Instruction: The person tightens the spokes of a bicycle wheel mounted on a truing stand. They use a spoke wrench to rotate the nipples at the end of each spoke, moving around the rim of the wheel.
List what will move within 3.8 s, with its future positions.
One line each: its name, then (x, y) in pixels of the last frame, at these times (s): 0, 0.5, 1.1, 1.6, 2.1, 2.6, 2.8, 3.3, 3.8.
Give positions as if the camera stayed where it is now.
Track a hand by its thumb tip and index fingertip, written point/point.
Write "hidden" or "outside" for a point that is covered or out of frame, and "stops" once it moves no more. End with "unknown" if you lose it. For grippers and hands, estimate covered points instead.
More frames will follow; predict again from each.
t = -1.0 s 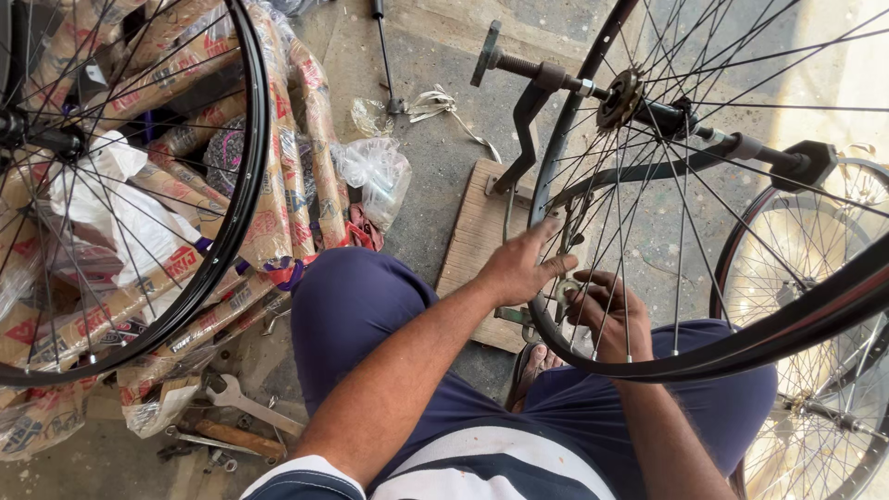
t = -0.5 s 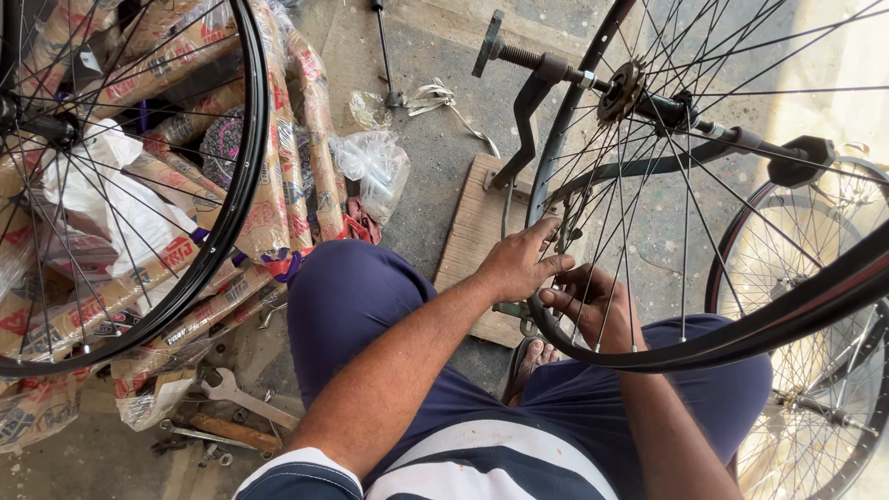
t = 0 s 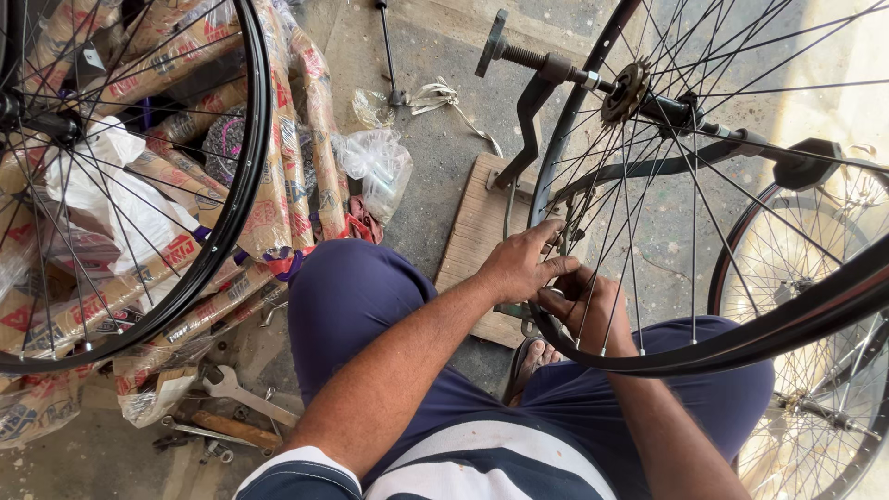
black bicycle wheel with red rim tape and sprocket: (670, 114) (669, 113) (668, 114) (665, 116) (650, 119) (658, 117) stops
small metal spoke wrench: (554, 287) (555, 294) (577, 326) (553, 298) (539, 294) hidden hidden hidden (545, 293)
left hand: (579, 262)/(558, 222) (582, 258)/(561, 231) (598, 271)/(573, 255) (580, 264)/(558, 237) (555, 272)/(546, 264) (557, 302)/(565, 287) (569, 321)/(581, 316) (568, 305)/(544, 277) (558, 242)/(537, 238)
right hand: (540, 285)/(546, 280) (538, 297)/(547, 305) (584, 335)/(569, 310) (556, 307)/(545, 290) (542, 292)/(540, 283) (553, 339)/(562, 316) (577, 367)/(573, 345) (551, 349)/(553, 326) (549, 295)/(552, 286)

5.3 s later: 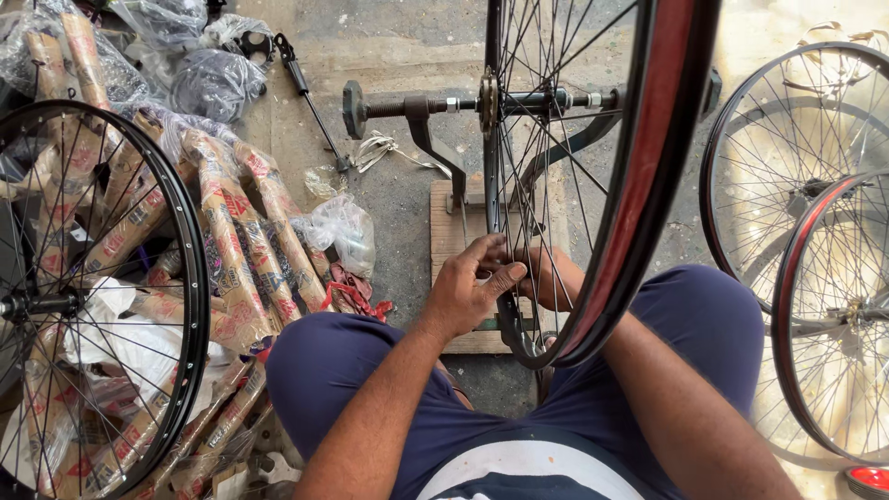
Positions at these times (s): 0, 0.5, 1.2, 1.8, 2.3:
left hand: (523, 270)/(504, 240) (549, 381)/(531, 358) (514, 374)/(510, 340) (573, 403)/(544, 346) (473, 301)/(464, 288)
right hand: (513, 283)/(516, 270) (535, 239)/(541, 230) (541, 237)/(547, 230) (537, 233)/(546, 226) (541, 231)/(547, 221)

